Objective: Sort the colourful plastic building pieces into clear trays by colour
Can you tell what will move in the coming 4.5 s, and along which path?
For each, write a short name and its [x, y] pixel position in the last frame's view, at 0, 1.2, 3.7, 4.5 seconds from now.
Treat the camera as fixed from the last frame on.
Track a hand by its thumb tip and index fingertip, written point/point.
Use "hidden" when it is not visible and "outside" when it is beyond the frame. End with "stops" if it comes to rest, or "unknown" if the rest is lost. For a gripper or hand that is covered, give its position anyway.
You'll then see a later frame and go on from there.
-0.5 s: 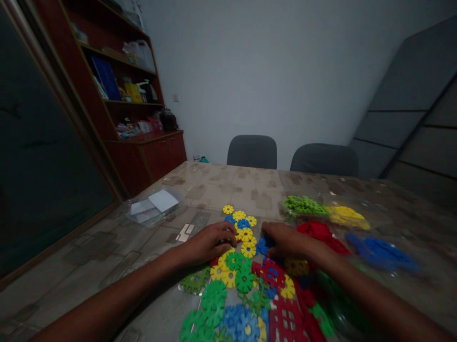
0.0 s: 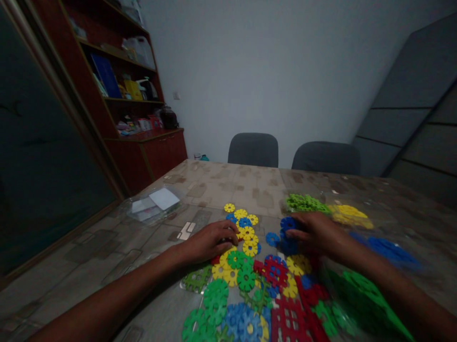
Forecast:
left hand: [234, 244]/[239, 248] [245, 245]/[255, 243] [235, 225]/[241, 215] [226, 250]/[233, 247]

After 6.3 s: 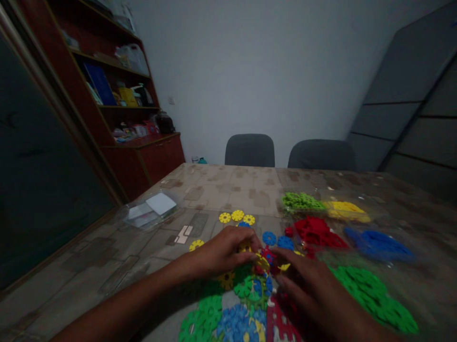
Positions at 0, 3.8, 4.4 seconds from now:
bunch of green gear pieces: [208, 312] [208, 312] [213, 325]
left hand: [257, 257]/[255, 258] [216, 299]/[237, 298] [208, 312]/[229, 291]
right hand: [279, 275]/[266, 258] [237, 326]/[236, 316] [247, 313]/[253, 325]

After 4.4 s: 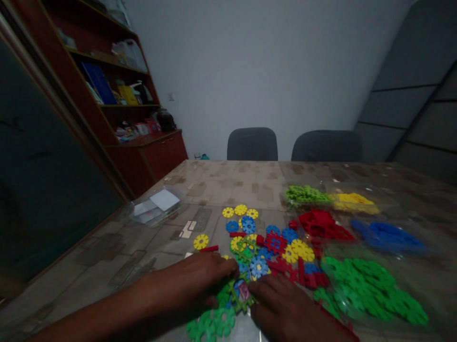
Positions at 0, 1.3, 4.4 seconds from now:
bunch of green gear pieces: [218, 316] [286, 261] hidden
left hand: [213, 303]/[234, 283] [281, 259]/[279, 228] [259, 331]/[258, 314]
right hand: [252, 304]/[258, 316] [275, 263]/[272, 254] [299, 287]/[269, 268]

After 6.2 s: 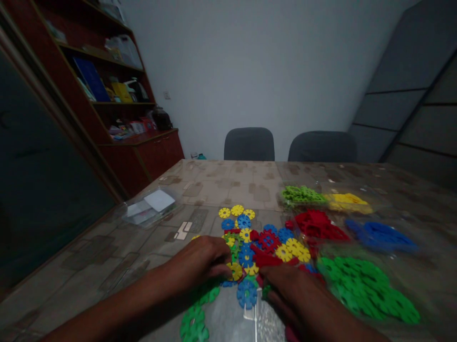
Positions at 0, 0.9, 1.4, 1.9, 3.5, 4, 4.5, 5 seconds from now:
large yellow gear piece: [235, 271] [239, 284] [242, 292] stops
green gear piece: [266, 292] [268, 291] [259, 305] [263, 319] hidden hidden hidden hidden
green gear pieces: [210, 293] [227, 309] [232, 296] [237, 285] [209, 289] [235, 277] [241, 268] [253, 279]
large blue gear piece: [247, 294] [259, 310] [241, 316] stops
left hand: [230, 270]/[222, 271] [236, 295]/[244, 306] [232, 324]/[226, 325] [236, 281]/[251, 279] [199, 278]/[223, 284] [230, 270]/[232, 270] [242, 263]/[246, 256] [249, 267]/[261, 254]
right hand: [272, 300]/[262, 306] [278, 297]/[274, 308] [274, 314]/[265, 316] [276, 329]/[266, 310] outside [267, 299]/[251, 295] [263, 295]/[249, 273] [261, 278]/[263, 288]

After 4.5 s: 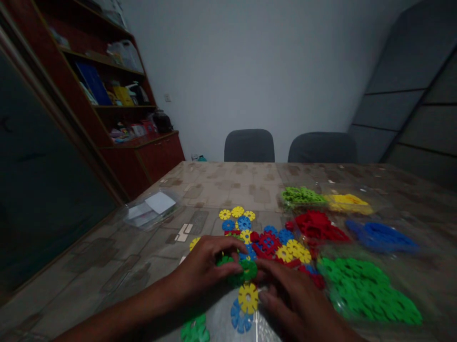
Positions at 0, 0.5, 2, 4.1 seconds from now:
green gear pieces: [241, 270] [253, 280] [329, 268] [329, 268]
red window piece: hidden hidden [264, 273] [318, 229]
olive green toothed square piece: [186, 271] [186, 271] [217, 263] [219, 277]
left hand: [242, 265]/[247, 257] [249, 269]/[261, 256] [194, 278]/[215, 256] [216, 260]/[223, 259]
right hand: [263, 297]/[249, 275] [261, 279]/[263, 289] [287, 306]/[257, 259] [274, 256]/[258, 233]

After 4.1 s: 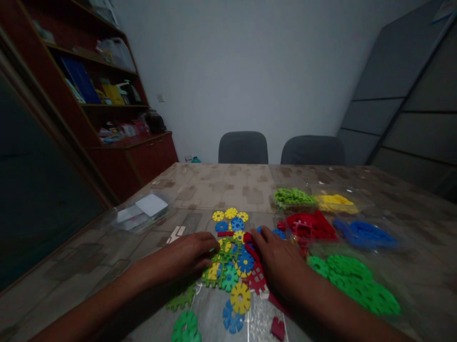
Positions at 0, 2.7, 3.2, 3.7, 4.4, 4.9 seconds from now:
large yellow gear piece: [241, 297] [234, 293] [242, 290] [269, 259] hidden hidden
bunch of yellow gear pieces: hidden [280, 255] [280, 255] [277, 257] [274, 260] [272, 267]
left hand: [209, 261]/[216, 261] [219, 259]/[232, 253] [218, 255]/[230, 251] stops
right hand: [267, 256]/[251, 234] [230, 331]/[223, 329] [250, 291]/[250, 301] [285, 257]/[273, 261] [282, 256]/[280, 267] [283, 270]/[274, 261]

